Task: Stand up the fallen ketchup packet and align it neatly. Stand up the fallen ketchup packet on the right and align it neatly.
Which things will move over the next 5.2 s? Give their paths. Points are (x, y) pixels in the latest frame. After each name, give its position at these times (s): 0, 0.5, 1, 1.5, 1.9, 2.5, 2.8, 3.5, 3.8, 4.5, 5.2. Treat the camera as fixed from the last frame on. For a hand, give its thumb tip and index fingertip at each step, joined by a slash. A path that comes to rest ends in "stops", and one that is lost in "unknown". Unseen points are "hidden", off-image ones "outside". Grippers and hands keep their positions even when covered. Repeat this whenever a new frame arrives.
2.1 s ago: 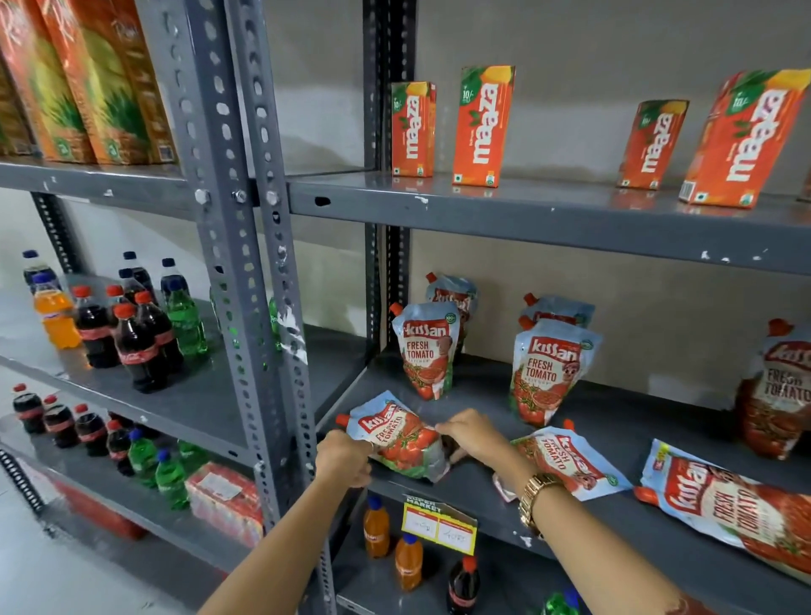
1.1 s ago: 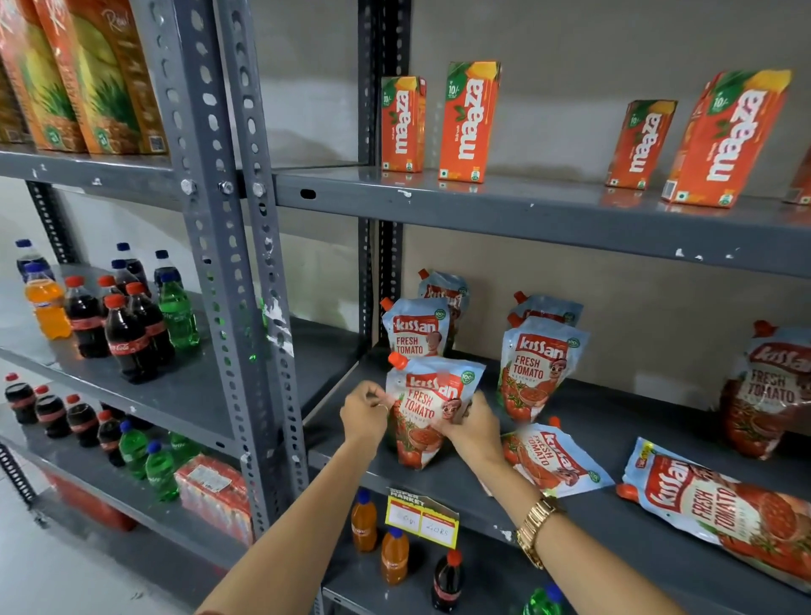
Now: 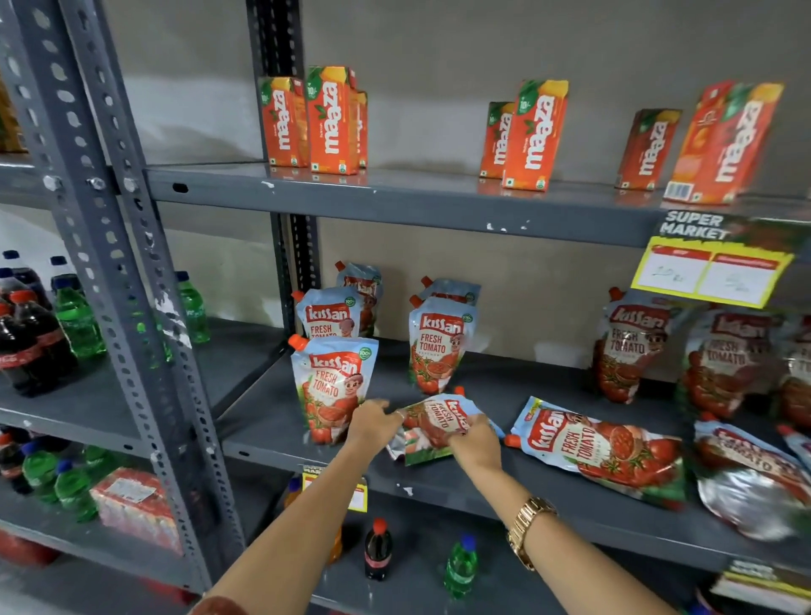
small Kissan ketchup pouch: (433, 426) (441, 451) (445, 419) (454, 407) stops
large Kissan ketchup pouch: (601, 450) (601, 450) (601, 450) (601, 450) (601, 450) (581, 447) (576, 446) (577, 463) (584, 456) (607, 413) (614, 413)
left hand: (402, 411)/(384, 401) (425, 452)/(406, 452) (427, 455)/(421, 444) (422, 439)/(418, 423) (476, 480)/(464, 494) (598, 471)/(579, 475) (626, 458)/(596, 471) (584, 465)/(565, 465) (577, 461)/(579, 455) (576, 419)/(558, 394) (707, 421)/(695, 410)
right hand: (447, 437)/(462, 422) (452, 452)/(460, 451) (456, 445)/(466, 432) (471, 443)/(475, 425) (548, 438)/(529, 423) (656, 425)/(639, 413) (647, 425)/(651, 440) (619, 447)/(611, 456) (627, 444)/(619, 442) (668, 420)/(680, 413) (807, 475)/(796, 460)

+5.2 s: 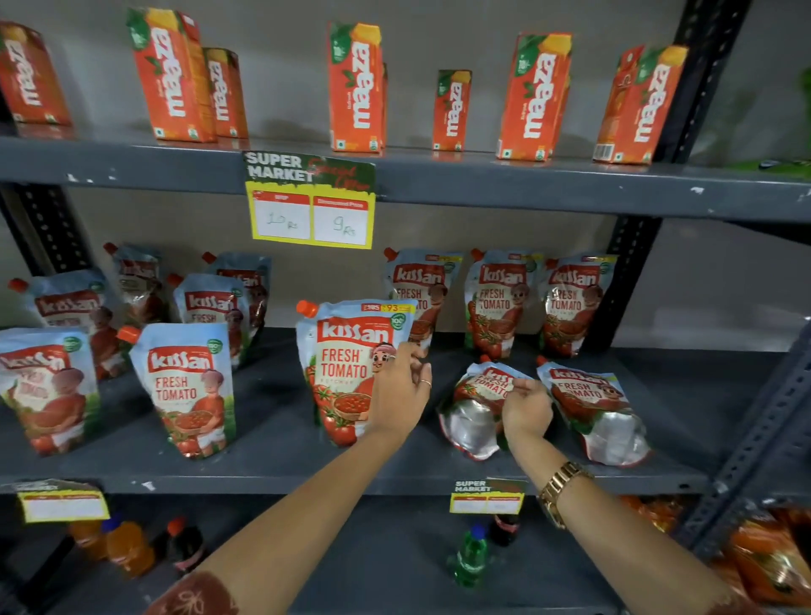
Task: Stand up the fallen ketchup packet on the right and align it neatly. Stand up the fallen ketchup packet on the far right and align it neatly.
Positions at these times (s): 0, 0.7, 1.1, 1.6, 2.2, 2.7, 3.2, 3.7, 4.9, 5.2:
large Kissan ketchup pouch: (482, 407) (492, 409) (481, 446) (489, 391) (489, 368) stops
large Kissan ketchup pouch: (593, 410) (593, 410) (593, 410) (593, 410) (593, 410) (593, 410) (593, 410) (595, 413) (666, 377) (655, 377)
left hand: (424, 362)/(419, 354) (477, 406)/(461, 409) (461, 429)/(452, 438) (455, 374)/(456, 387) (451, 365)/(449, 373) (455, 391)/(459, 390) (548, 384)/(546, 386) (581, 405)/(566, 415) (622, 388)/(621, 384) (631, 402)/(606, 391)
right hand: (519, 395)/(517, 384) (516, 412)/(529, 419) (507, 405)/(515, 425) (522, 364)/(519, 379) (553, 379)/(543, 374) (625, 405)/(616, 391) (645, 397)/(637, 395) (615, 400)/(613, 409) (697, 387)/(682, 378) (684, 392)/(644, 397)

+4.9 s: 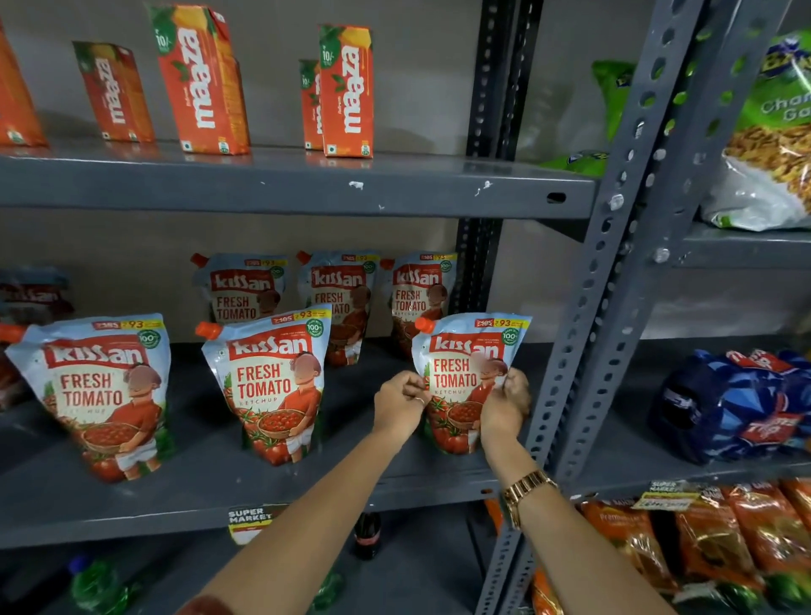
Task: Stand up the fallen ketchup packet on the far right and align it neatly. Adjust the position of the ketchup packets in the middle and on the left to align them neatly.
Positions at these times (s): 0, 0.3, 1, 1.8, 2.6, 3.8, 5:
large Kissan ketchup pouch: (270, 384) (270, 384) (270, 384) (270, 384) (279, 380) (314, 390) (325, 392)
large Kissan ketchup pouch: (465, 379) (460, 380) (439, 386) (454, 387) stops
left hand: (425, 394)/(425, 389) (435, 407)/(425, 396) (410, 438)/(403, 410) (295, 418)/(300, 426) (252, 411)/(256, 403) (255, 410)/(256, 408) (90, 426)/(94, 418)
right hand: (502, 386)/(494, 378) (491, 393)/(465, 399) (468, 403)/(448, 413) (409, 406)/(408, 404) (314, 416)/(320, 406) (331, 418)/(343, 409) (145, 413)/(164, 422)

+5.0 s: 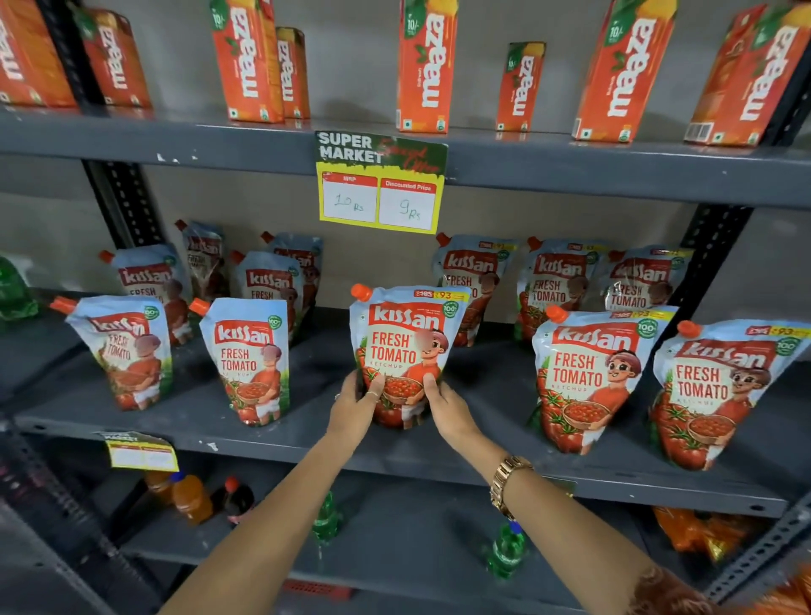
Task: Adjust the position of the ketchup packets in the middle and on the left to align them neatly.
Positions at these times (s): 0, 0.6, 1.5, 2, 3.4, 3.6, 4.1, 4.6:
small Kissan ketchup pouch: (248, 359) (248, 359) (248, 359) (248, 359) (220, 353) stops
large Kissan ketchup pouch: (403, 354) (441, 365) (461, 370) stops
left hand: (385, 378)/(370, 371) (421, 396)/(412, 380) (362, 409)/(347, 403) (245, 395)/(232, 387) (211, 381)/(214, 370) (177, 383)/(185, 377) (108, 374)/(105, 371) (108, 376)/(111, 365)
right hand: (426, 373)/(422, 383) (468, 394)/(461, 401) (456, 415)/(452, 411) (343, 418)/(347, 404) (243, 393)/(262, 380) (227, 400)/(237, 393) (162, 401)/(182, 377) (146, 380)/(165, 376)

